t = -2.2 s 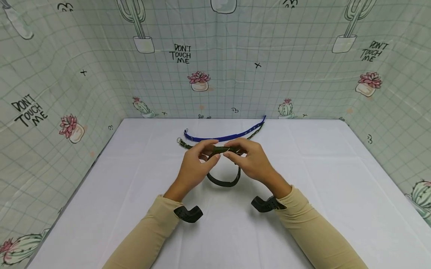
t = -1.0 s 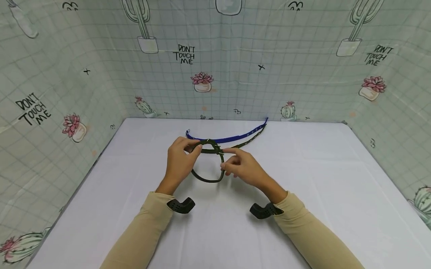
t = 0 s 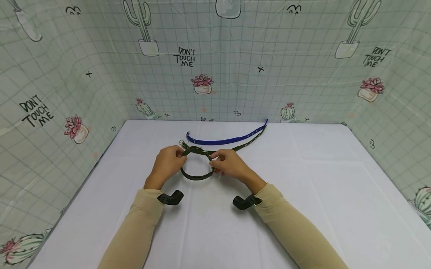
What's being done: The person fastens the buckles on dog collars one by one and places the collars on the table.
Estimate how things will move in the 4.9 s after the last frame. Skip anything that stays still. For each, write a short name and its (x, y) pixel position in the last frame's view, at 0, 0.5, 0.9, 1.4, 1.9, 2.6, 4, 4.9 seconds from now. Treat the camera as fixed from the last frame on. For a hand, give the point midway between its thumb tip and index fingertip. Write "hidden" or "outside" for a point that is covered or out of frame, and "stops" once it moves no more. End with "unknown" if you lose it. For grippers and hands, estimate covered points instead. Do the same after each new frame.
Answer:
dark green dog collar: (197, 164) (193, 168) (193, 170) (191, 173) stops
left hand: (188, 155) (182, 162) (180, 165) (179, 166) (186, 154) (199, 154) (205, 150) (203, 149)
right hand: (211, 160) (206, 162) (207, 162) (205, 164) (218, 156) (247, 145) stops

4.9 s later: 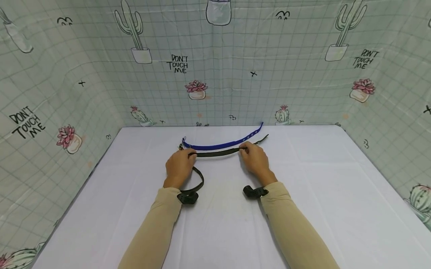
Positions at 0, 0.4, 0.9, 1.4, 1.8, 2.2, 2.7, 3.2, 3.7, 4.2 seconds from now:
dark green dog collar: (220, 153) (219, 153) (219, 158) (221, 161) (226, 165) (230, 170) (230, 173) (230, 177) (229, 179) (228, 180)
left hand: (198, 153) (194, 151) (192, 146) (194, 139) (195, 139) (199, 143) (200, 141) (201, 145) (202, 144) (204, 142)
right hand: (241, 148) (238, 148) (237, 150) (245, 147) (255, 146) (261, 140) (259, 143) (254, 146) (251, 147) (248, 149)

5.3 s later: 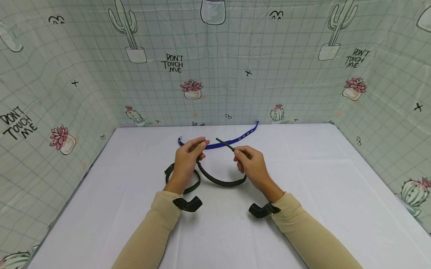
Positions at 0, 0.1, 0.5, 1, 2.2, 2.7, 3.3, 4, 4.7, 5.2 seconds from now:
left hand: (208, 140) (209, 140) (212, 141) (216, 143) (225, 151) (226, 153) (219, 144) (225, 149) (232, 154) (235, 158)
right hand: (235, 151) (234, 152) (232, 154) (231, 152) (228, 154) (223, 154) (226, 155) (232, 158) (234, 150) (235, 146)

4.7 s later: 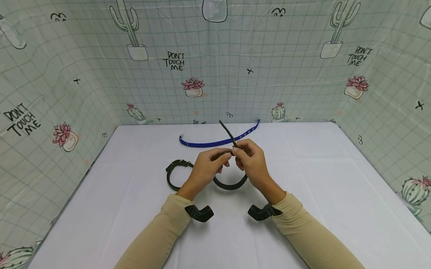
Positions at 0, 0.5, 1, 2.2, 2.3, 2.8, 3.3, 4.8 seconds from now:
dark green dog collar: (230, 167) (228, 167) (226, 168) (220, 165) (219, 165) (219, 164) (219, 166) (229, 168)
left hand: (233, 152) (236, 156) (233, 153) (225, 146) (225, 146) (226, 147) (227, 148) (221, 145)
right hand: (235, 148) (236, 144) (245, 132) (240, 139) (241, 141) (242, 146) (237, 147) (233, 150)

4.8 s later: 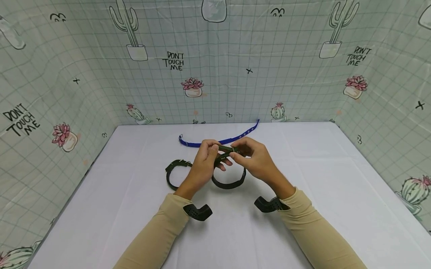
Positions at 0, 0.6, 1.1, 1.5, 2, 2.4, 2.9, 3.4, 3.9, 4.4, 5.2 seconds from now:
left hand: (221, 145) (215, 141) (212, 141) (217, 141) (230, 149) stops

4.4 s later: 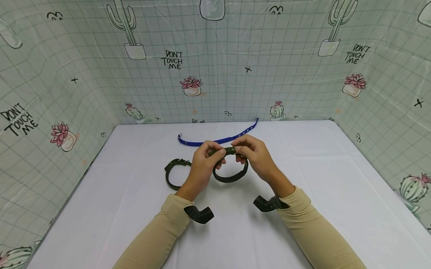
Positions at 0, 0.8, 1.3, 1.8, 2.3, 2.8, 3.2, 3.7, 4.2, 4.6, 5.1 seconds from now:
dark green dog collar: (230, 164) (231, 163) (232, 161) (228, 162) (228, 163) (225, 164) (222, 163) stops
left hand: (225, 150) (228, 149) (231, 152) (232, 152) (234, 152) (232, 149) stops

